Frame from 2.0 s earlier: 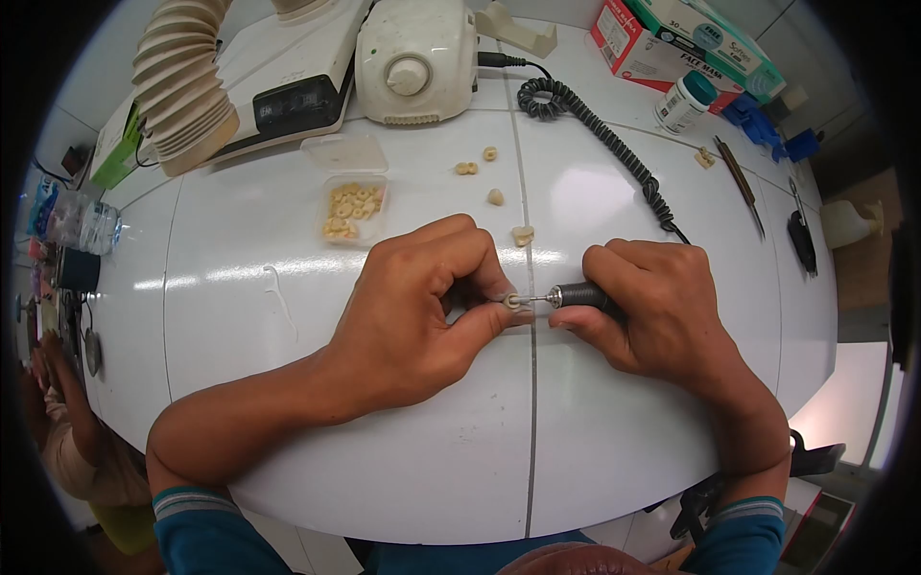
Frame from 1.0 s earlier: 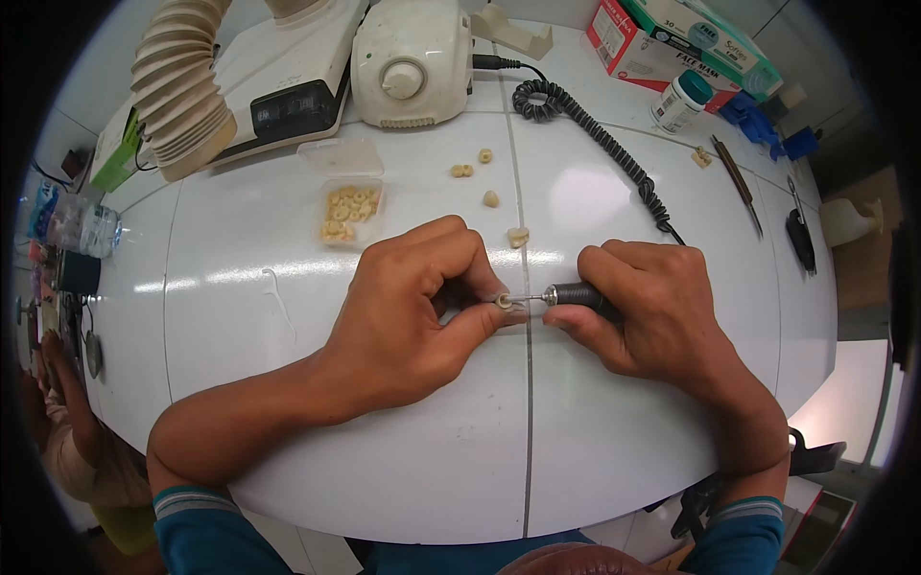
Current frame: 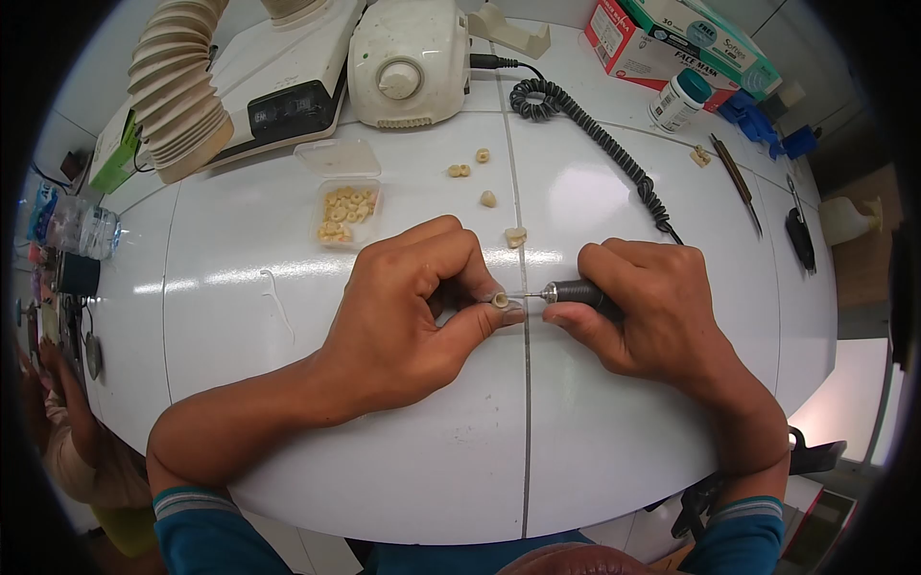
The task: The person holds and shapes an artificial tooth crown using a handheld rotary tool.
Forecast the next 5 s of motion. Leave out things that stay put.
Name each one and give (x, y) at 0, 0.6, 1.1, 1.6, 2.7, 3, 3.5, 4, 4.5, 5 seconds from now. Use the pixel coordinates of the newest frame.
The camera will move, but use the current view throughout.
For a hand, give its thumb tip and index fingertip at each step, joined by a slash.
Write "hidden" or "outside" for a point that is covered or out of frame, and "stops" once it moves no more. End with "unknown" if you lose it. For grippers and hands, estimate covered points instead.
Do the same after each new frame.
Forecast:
left hand: (507, 319)/(473, 304) (508, 320)/(471, 304) (505, 320)/(472, 305) (506, 321)/(473, 306) (509, 321)/(473, 308) (510, 321)/(472, 307) (503, 319)/(464, 312) (505, 319)/(471, 309) (502, 314)/(486, 303) (496, 309)/(494, 292)

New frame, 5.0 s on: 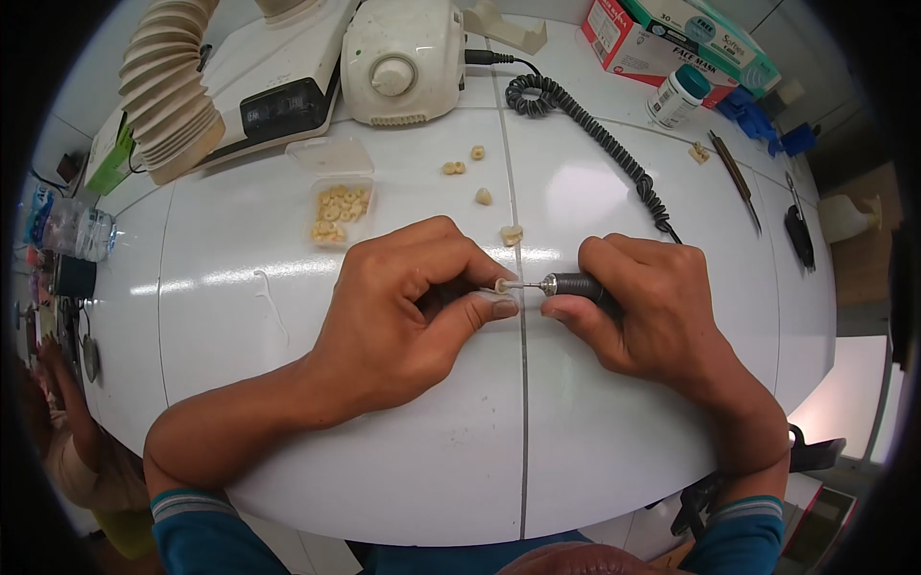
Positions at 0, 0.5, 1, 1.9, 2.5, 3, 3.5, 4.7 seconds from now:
small ivory tooth crown: (501, 286) (503, 284) (500, 280) (498, 281) (499, 285) (502, 310) hidden hidden
black rotary handpiece with coiled cord: (577, 285) (578, 285) (579, 282) (578, 281) (577, 281) (576, 287) (584, 252) (598, 242)
left hand: (492, 309)/(490, 291) (495, 305)/(488, 293) (493, 300)/(486, 290) (493, 300)/(486, 290) (492, 303)/(478, 295) (496, 306)/(474, 298) (527, 476)/(572, 483) (502, 332)/(506, 313)
right hand: (545, 311)/(604, 290) (543, 311)/(598, 289) (543, 306)/(602, 289) (542, 309)/(601, 290) (543, 308)/(601, 288) (540, 312)/(598, 288) (549, 271)/(605, 266) (563, 260)/(619, 261)

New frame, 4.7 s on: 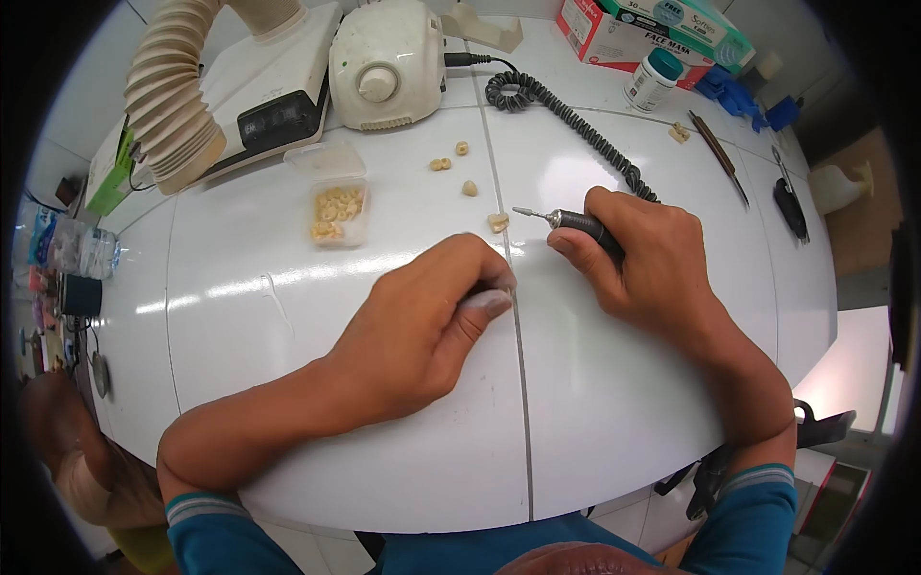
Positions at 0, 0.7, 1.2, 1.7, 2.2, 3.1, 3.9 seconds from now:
black rotary handpiece with coiled cord: (581, 223) (570, 259) stops
left hand: (494, 312)/(497, 293) (478, 284)/(487, 249) (483, 295)/(479, 257) (487, 297)/(481, 262) (486, 301)/(481, 266) (486, 295)/(482, 262) (482, 277)/(494, 249)
right hand: (548, 241)/(604, 240) (537, 285)/(592, 262) stops

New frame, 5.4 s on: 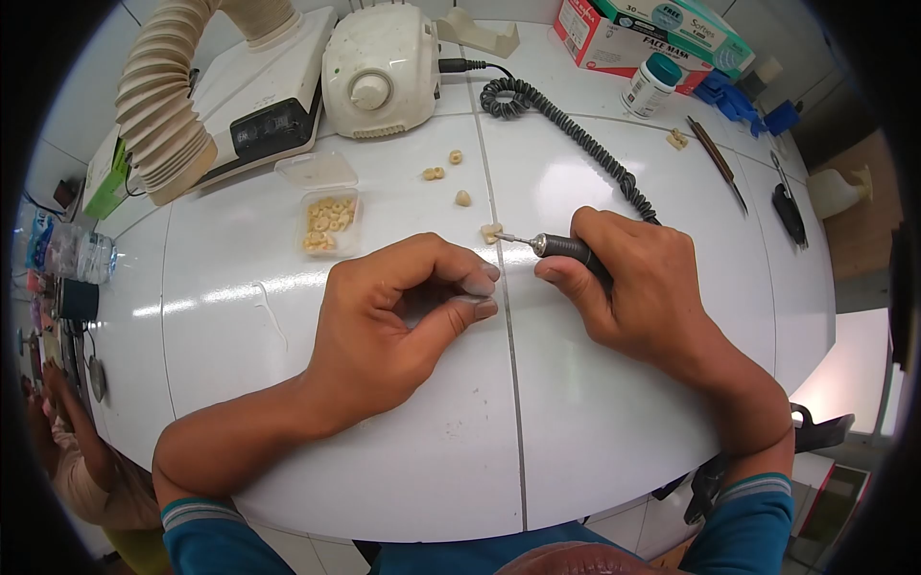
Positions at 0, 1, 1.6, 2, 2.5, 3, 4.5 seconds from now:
black rotary handpiece with coiled cord: (568, 249) (555, 280) stops
left hand: (472, 315)/(480, 294) (478, 300)/(464, 233) (475, 304)/(466, 241) stops
right hand: (534, 270)/(593, 264) (526, 306)/(581, 276) stops

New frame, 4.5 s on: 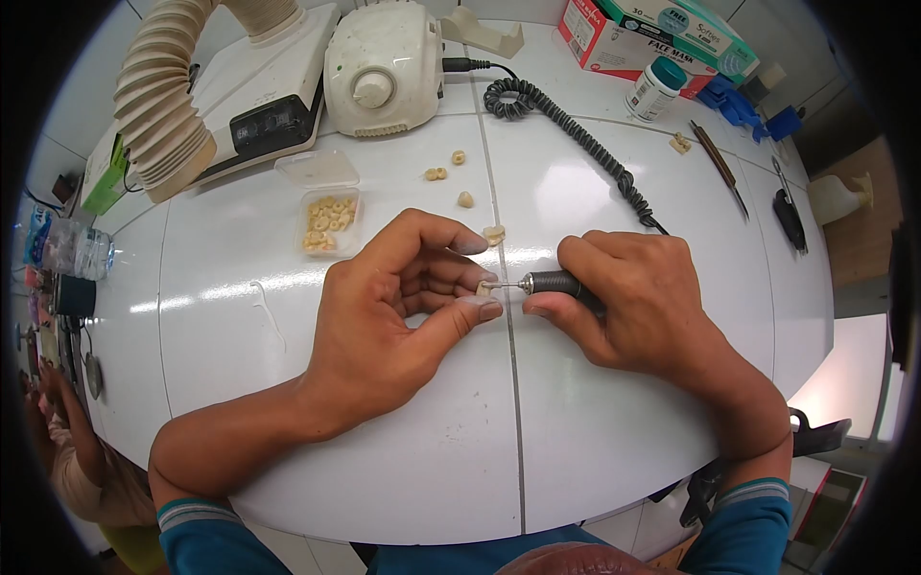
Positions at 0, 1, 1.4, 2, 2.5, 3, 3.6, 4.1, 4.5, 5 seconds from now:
left hand: (480, 309)/(470, 247) (476, 315)/(475, 282) (477, 315)/(476, 280) (479, 317)/(468, 283) (472, 311)/(468, 284) (466, 305)/(468, 282) (468, 307)/(467, 281) (469, 313)/(465, 292) stops

